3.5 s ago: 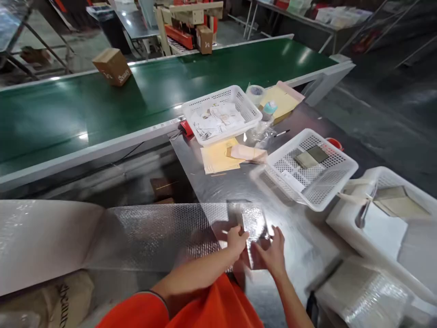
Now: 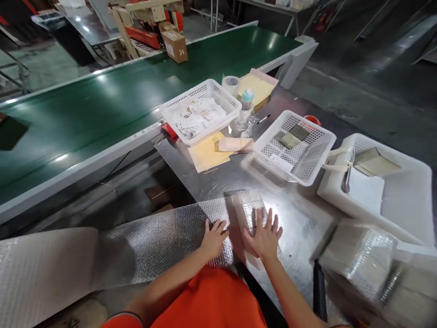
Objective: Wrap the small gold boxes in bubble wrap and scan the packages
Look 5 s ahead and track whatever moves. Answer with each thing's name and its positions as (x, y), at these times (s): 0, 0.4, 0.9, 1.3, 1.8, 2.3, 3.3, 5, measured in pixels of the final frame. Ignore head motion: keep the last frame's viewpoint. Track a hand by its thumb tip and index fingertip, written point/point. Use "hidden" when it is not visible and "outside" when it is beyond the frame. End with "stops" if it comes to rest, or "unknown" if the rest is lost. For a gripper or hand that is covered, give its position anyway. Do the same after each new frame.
bubble-wrapped gold box package: (251, 226) (263, 222) (262, 228) (255, 227) (262, 221) (261, 224) (261, 224) (254, 222)
long bubble wrap sheet: (167, 241) (171, 244) (166, 243) (165, 243) (172, 245) (185, 245) (170, 241) (133, 281)
black utility knife: (319, 290) (319, 290) (319, 290) (319, 290) (319, 290) (323, 280) (228, 213) (304, 283)
left hand: (224, 244)/(230, 232) (228, 244)/(235, 232) (227, 241)/(233, 231) (227, 238)/(232, 227) (230, 262)/(238, 235) (224, 242)/(229, 239) (216, 224)/(222, 205) unknown
right hand: (247, 226)/(257, 209) (262, 223)/(273, 207) (248, 227)/(251, 213) (247, 228)/(246, 213) (252, 226)/(249, 210) (314, 283)/(325, 284) (229, 217)/(229, 217) (251, 226)/(257, 206)

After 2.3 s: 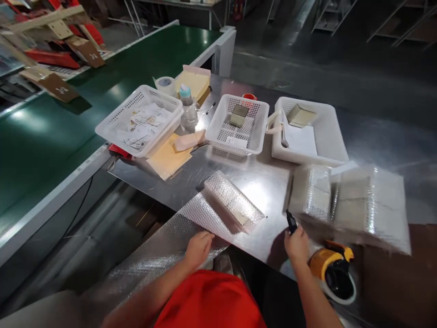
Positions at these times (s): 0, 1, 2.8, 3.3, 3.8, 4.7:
bubble-wrapped gold box package: (234, 201) (234, 201) (228, 203) (227, 203) (229, 205) (231, 211)
long bubble wrap sheet: (164, 255) (147, 259) (109, 322) hidden hidden hidden
black utility knife: (292, 224) (203, 206) (283, 234) stops
yellow tape dispenser: (333, 272) (333, 272) (333, 272) (333, 272) (333, 272) (303, 286)
left hand: (208, 234)/(213, 229) (198, 221)/(198, 201) unknown
right hand: (290, 230)/(298, 226) (207, 209)/(209, 208) (226, 208)/(225, 188) (225, 205)/(227, 188) unknown

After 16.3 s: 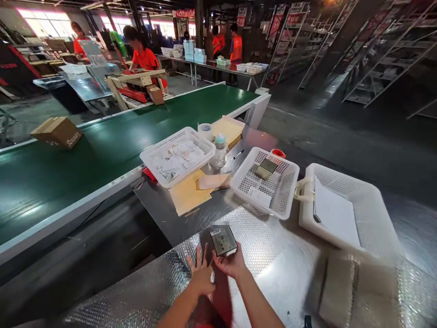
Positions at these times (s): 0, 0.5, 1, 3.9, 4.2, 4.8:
long bubble wrap sheet: (188, 278) (176, 281) stops
small gold box: (266, 169) (266, 169) (266, 169) (243, 280) (237, 263) (237, 260)
left hand: (215, 288)/(214, 251) (212, 284)/(209, 250) (210, 283)/(200, 243) (245, 286)/(234, 262) (216, 261)/(210, 237) (216, 250)/(217, 226)
right hand: (231, 239)/(221, 241) (233, 234)/(238, 237) (221, 245)/(230, 232) (243, 295)/(255, 264) (234, 272)/(248, 248) (225, 257)/(239, 239)

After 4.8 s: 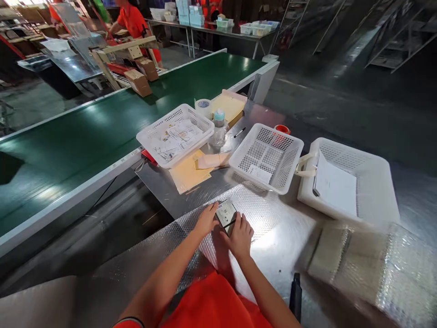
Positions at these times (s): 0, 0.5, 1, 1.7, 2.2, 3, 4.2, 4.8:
long bubble wrap sheet: (178, 244) (178, 244) (167, 253) (163, 253) (168, 251) (191, 244) (168, 259) (166, 260)
left hand: (216, 223)/(217, 203) (216, 222)/(218, 202) (206, 249)/(204, 223) (205, 251)/(204, 222) (204, 250)/(203, 222) (219, 233)/(221, 220) (214, 226)/(214, 230) (221, 228)/(215, 236)
right hand: (225, 229)/(238, 213) (223, 225)/(237, 212) (222, 225)/(237, 212) (221, 225)/(235, 214) (220, 225)/(236, 214) (271, 213)/(275, 210) (227, 250)/(216, 242) (227, 216)/(227, 213)

